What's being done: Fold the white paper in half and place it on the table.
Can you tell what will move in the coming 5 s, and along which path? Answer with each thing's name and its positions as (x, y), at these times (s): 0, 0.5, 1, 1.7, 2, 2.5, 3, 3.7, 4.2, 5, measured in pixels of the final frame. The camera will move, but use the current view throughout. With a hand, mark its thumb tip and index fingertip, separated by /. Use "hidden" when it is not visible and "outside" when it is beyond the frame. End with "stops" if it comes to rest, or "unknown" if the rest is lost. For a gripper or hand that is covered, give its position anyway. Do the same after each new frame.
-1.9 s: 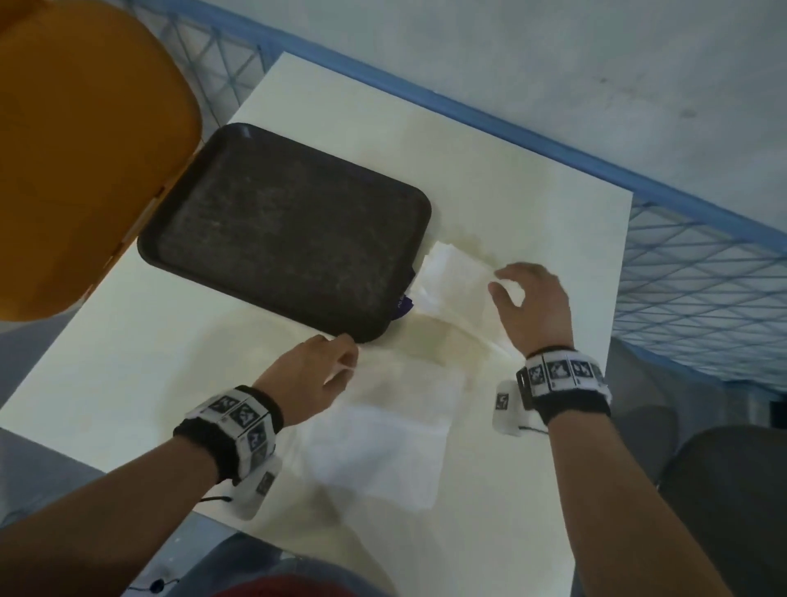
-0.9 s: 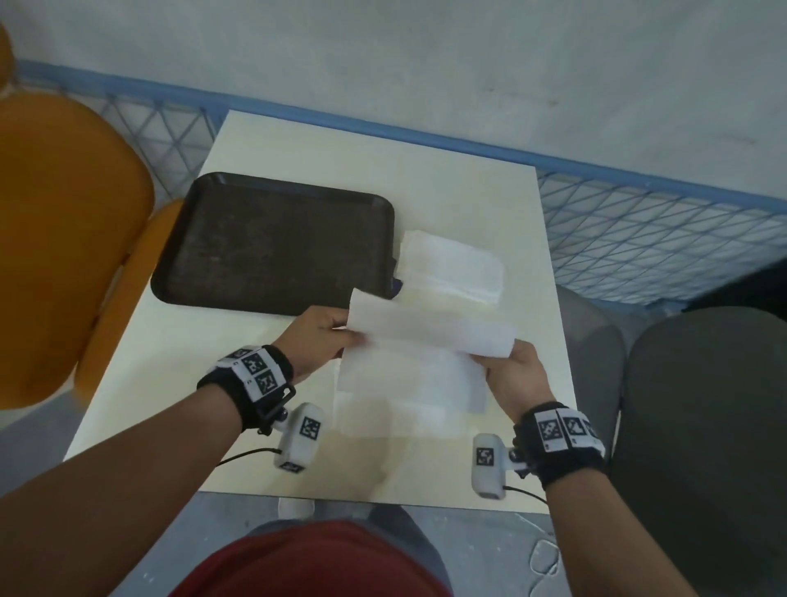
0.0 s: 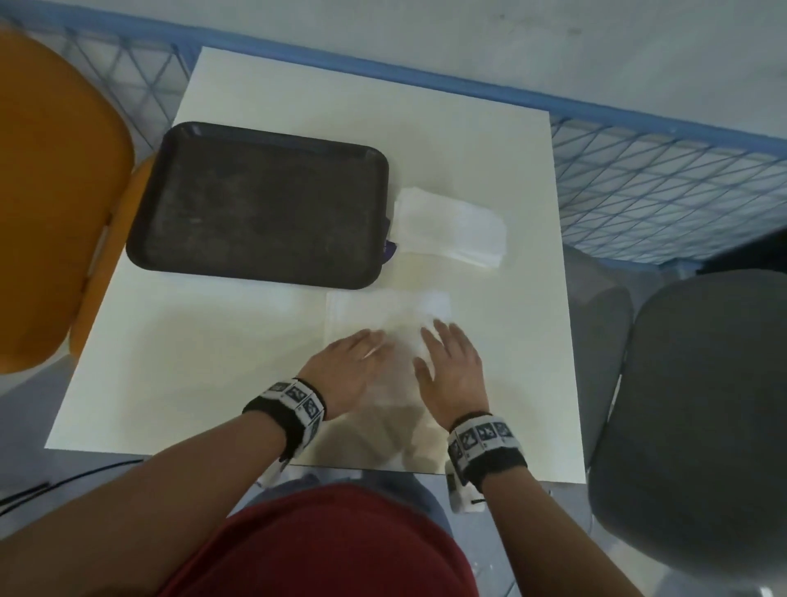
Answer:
white paper sheet: (396, 367) (400, 371) (416, 321) (456, 224) stops
white paper sheet: hidden hidden hidden (400, 355) (388, 351) (394, 351) (416, 310) (413, 353) (397, 368) (409, 346)
left hand: (367, 374)/(389, 338) (368, 349)/(382, 327) (357, 317)/(351, 296) (358, 326)/(360, 310) (359, 318)/(362, 293) (370, 309)/(371, 306) (369, 313)/(376, 301) (348, 326)/(377, 319) (383, 372)/(387, 333) (375, 312)/(374, 307)
right hand: (417, 360)/(423, 332) (436, 374)/(458, 343) (465, 281)/(457, 277) (430, 237)/(434, 227) (409, 320)/(404, 301) (414, 320)/(417, 304) (447, 321)/(455, 311) (468, 343)/(472, 327) (402, 370)/(409, 336) (449, 321)/(442, 318)

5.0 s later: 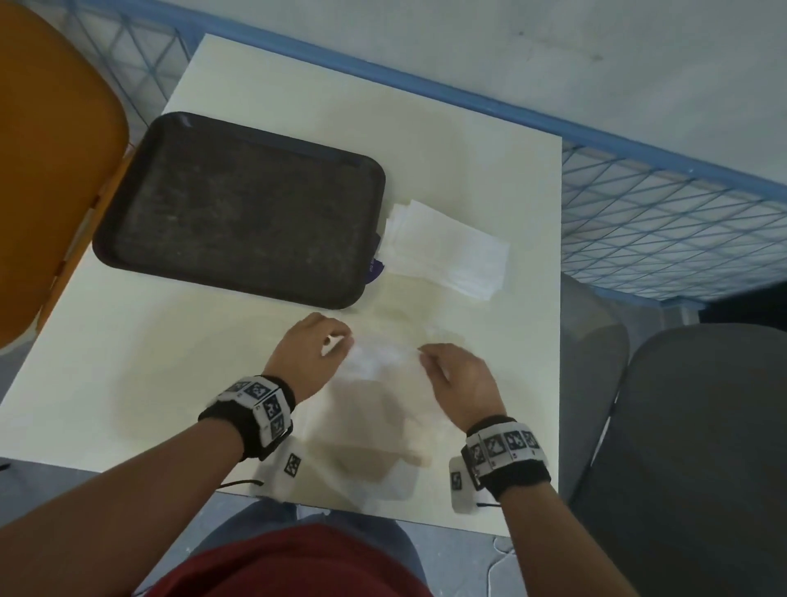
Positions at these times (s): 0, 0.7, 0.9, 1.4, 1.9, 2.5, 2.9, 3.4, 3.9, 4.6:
white paper sheet: (384, 375) (436, 247) (450, 248) (450, 248) (450, 248) (450, 248) (450, 248) (450, 248) (450, 248) hidden
white paper sheet: hidden (378, 386) (376, 371) (365, 381) (378, 358) (390, 380) (371, 398) (370, 400) (377, 374) (430, 246)
left hand: (349, 339)/(350, 332) (336, 338)/(335, 328) (336, 340)/(340, 317) (354, 321)/(353, 319) (345, 349)/(347, 324) (308, 362)/(338, 354) (321, 383)/(345, 348) (328, 383)/(351, 357) (327, 323)/(313, 314) (323, 314)/(322, 308)
right hand: (428, 355)/(422, 351) (450, 226)/(455, 207) (403, 286)/(407, 274) (384, 348)/(396, 305) (416, 353)/(427, 340) (449, 383)/(459, 382) (419, 388)/(425, 363) (408, 411)/(433, 378) (431, 360)/(425, 353) (453, 225)/(456, 208)

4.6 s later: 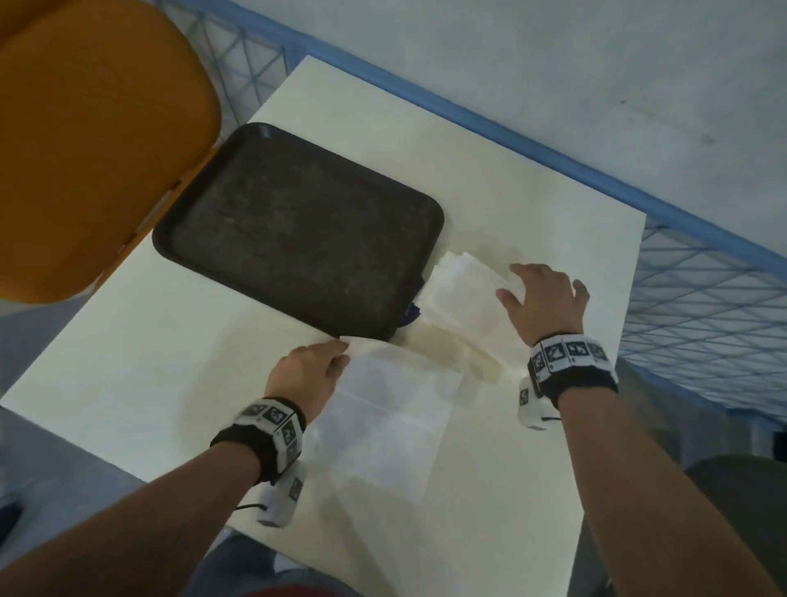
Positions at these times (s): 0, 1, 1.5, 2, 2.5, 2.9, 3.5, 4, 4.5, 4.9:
white paper sheet: (475, 303) (492, 316) (492, 316) (492, 316) (492, 316) (492, 316) hidden hidden hidden hidden
white paper sheet: (385, 416) (357, 425) (366, 454) (365, 456) (369, 445) (373, 465) (487, 316) (494, 308) stops
white paper sheet: hidden hidden hidden (363, 429) (363, 429) (363, 429) (363, 429) (390, 408) (420, 424) (400, 459)
left hand: (345, 352)/(347, 344) (323, 339)/(320, 356) (308, 392)/(326, 393) (308, 410)/(349, 386) (316, 424)/(355, 414) (363, 426)/(390, 414) (353, 391)/(352, 379) (376, 386)/(384, 357) (396, 377)/(401, 353) (356, 396)/(373, 382)
right hand: (504, 289)/(512, 271) (390, 435)/(414, 411) (452, 465)/(439, 463) (435, 450)/(436, 431) (397, 463)/(436, 433) (408, 458)/(402, 444) (511, 293)/(509, 295) (506, 338)/(513, 321) (463, 411)/(464, 403) (474, 449)/(472, 434)

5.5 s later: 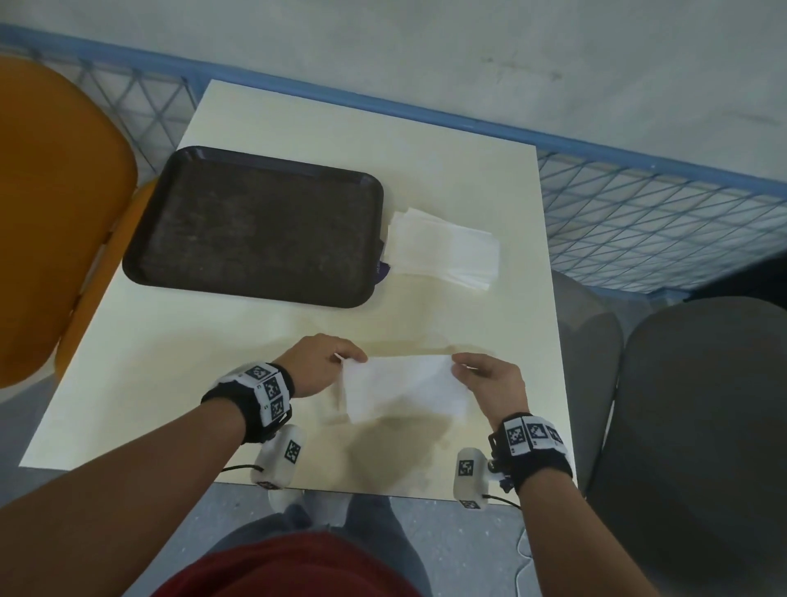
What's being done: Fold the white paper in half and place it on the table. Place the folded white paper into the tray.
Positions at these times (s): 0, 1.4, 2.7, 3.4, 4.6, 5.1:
white paper sheet: (403, 386) (478, 256) hidden hidden hidden hidden
stack of folded white papers: (443, 251) (443, 251) (457, 249) (276, 223) (300, 292) (270, 225)
small stack of folded white papers: hidden hidden hidden (235, 212) (202, 223) (207, 229)
left hand: (331, 365)/(366, 364) (407, 273)/(406, 262) (457, 252)/(439, 236) (271, 223)/(259, 193) (188, 217)/(177, 187) (204, 248)/(191, 199)
right hand: (456, 367)/(456, 359) (476, 260)/(472, 257) (461, 246)/(475, 221) (287, 212)/(293, 193) (303, 292)/(327, 249) (286, 211)/(297, 199)

